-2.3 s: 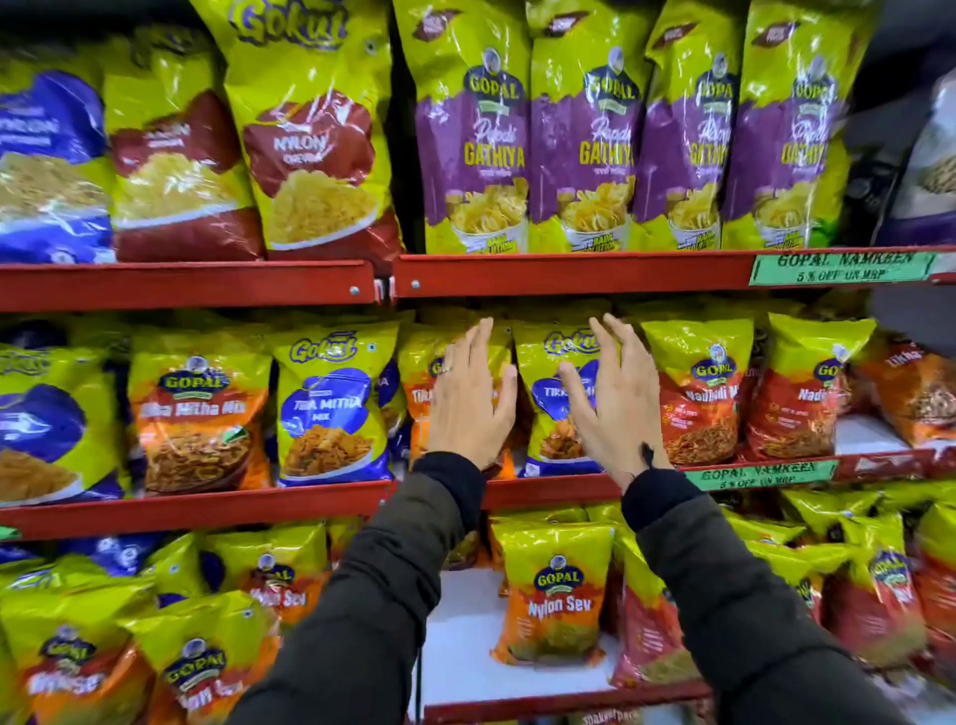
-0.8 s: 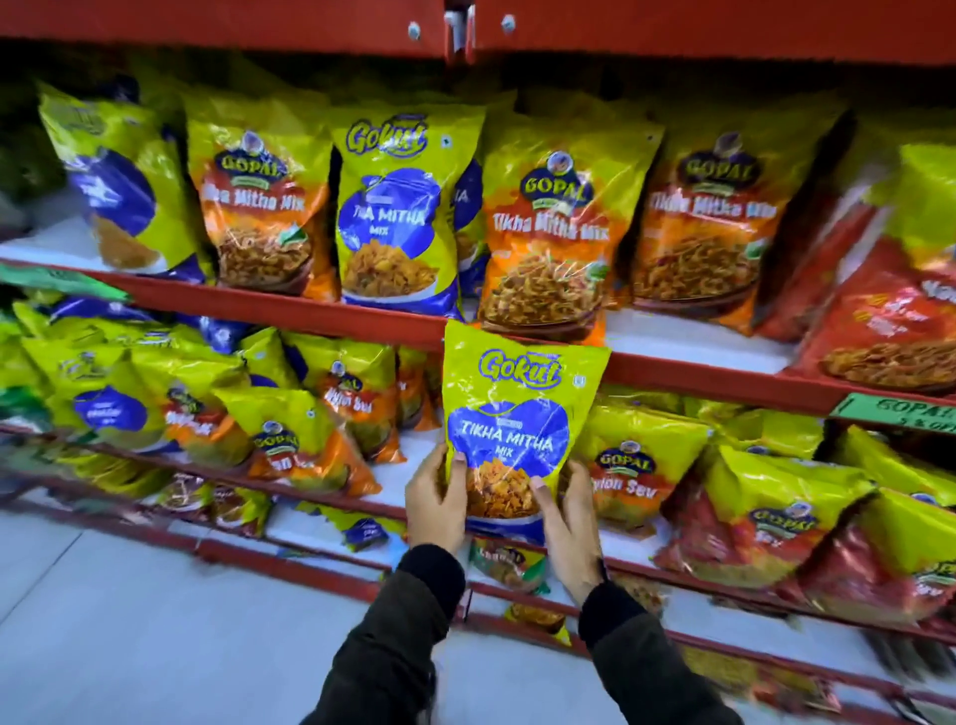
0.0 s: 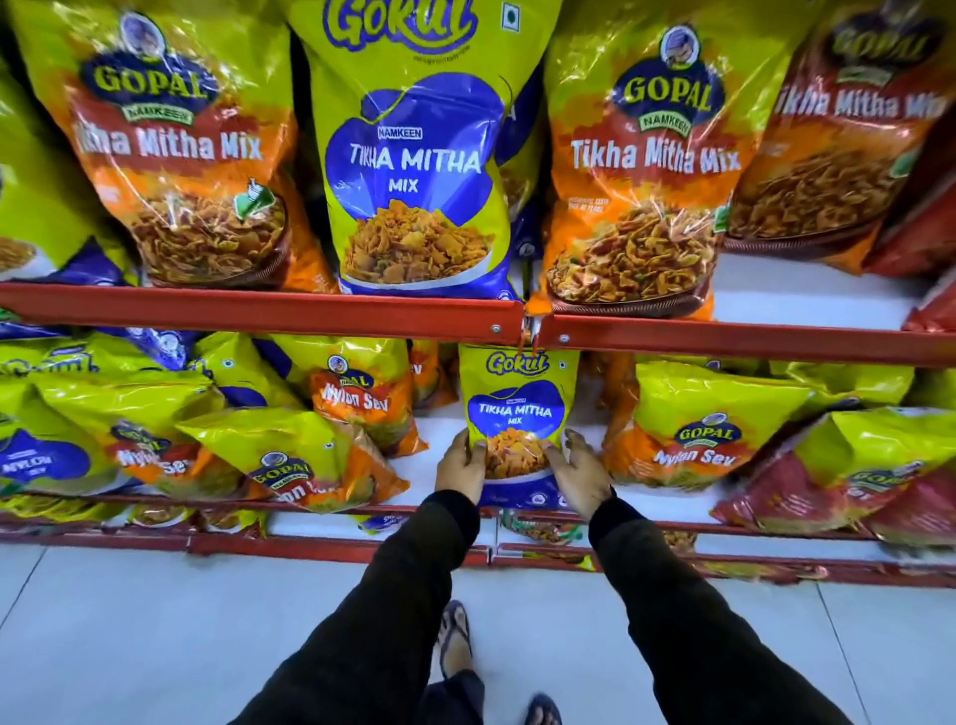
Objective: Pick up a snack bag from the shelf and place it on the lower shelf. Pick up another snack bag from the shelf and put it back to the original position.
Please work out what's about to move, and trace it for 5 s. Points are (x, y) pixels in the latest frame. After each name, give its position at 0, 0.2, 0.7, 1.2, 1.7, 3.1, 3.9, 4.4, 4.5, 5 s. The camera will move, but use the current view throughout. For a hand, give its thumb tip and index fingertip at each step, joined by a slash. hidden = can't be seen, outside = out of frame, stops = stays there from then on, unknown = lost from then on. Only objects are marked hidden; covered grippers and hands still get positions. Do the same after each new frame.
yellow and blue Gokul Tikha Mitha Mix bag: (515, 423) (517, 421) (495, 447) stops
yellow and orange Gopal Tikha Mitha Mix bag: (179, 142) (179, 142) (179, 142) (204, 146) (163, 145) (633, 394) (892, 172) (841, 184) (848, 182) (841, 183)
left hand: (480, 443)/(475, 431) (484, 451)/(470, 418) (374, 293)/(336, 215) (68, 100)/(66, 121) outside (521, 318)/(534, 364) (875, 30)/(862, 87) (850, 54)/(807, 55) (863, 64)/(820, 24) (641, 337)/(653, 310)
right hand: (546, 442)/(560, 433) (551, 448)/(563, 434) (456, 303)/(481, 232) (244, 77)/(285, 157) (196, 63)/(233, 87) (932, 338)/(913, 361) outside outside outside (751, 348)/(738, 337)

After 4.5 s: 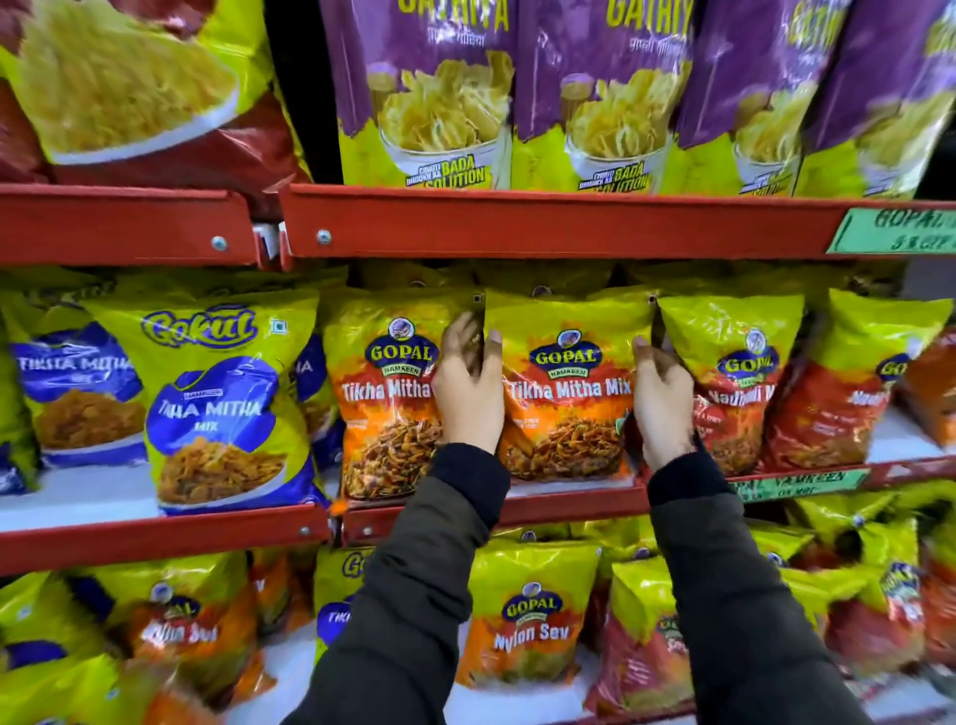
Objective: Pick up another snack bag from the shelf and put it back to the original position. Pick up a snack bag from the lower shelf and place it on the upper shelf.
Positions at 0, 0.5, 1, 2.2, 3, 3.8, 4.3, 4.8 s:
yellow and blue Gokul Tikha Mitha Mix bag: (341, 598) (341, 598) (366, 628) (52, 625) (32, 414) (39, 411) (33, 411) (29, 412)
left hand: (494, 337)/(474, 316) (402, 522)/(410, 499) (334, 596)/(334, 623) outside outside outside outside (160, 359)/(160, 309)
right hand: (641, 340)/(629, 351) (490, 519)/(480, 512) (402, 616)/(408, 625) (96, 616)/(137, 588) (31, 406)/(104, 396) (73, 334)/(108, 342) (21, 354)/(80, 307) (237, 353)/(268, 299)

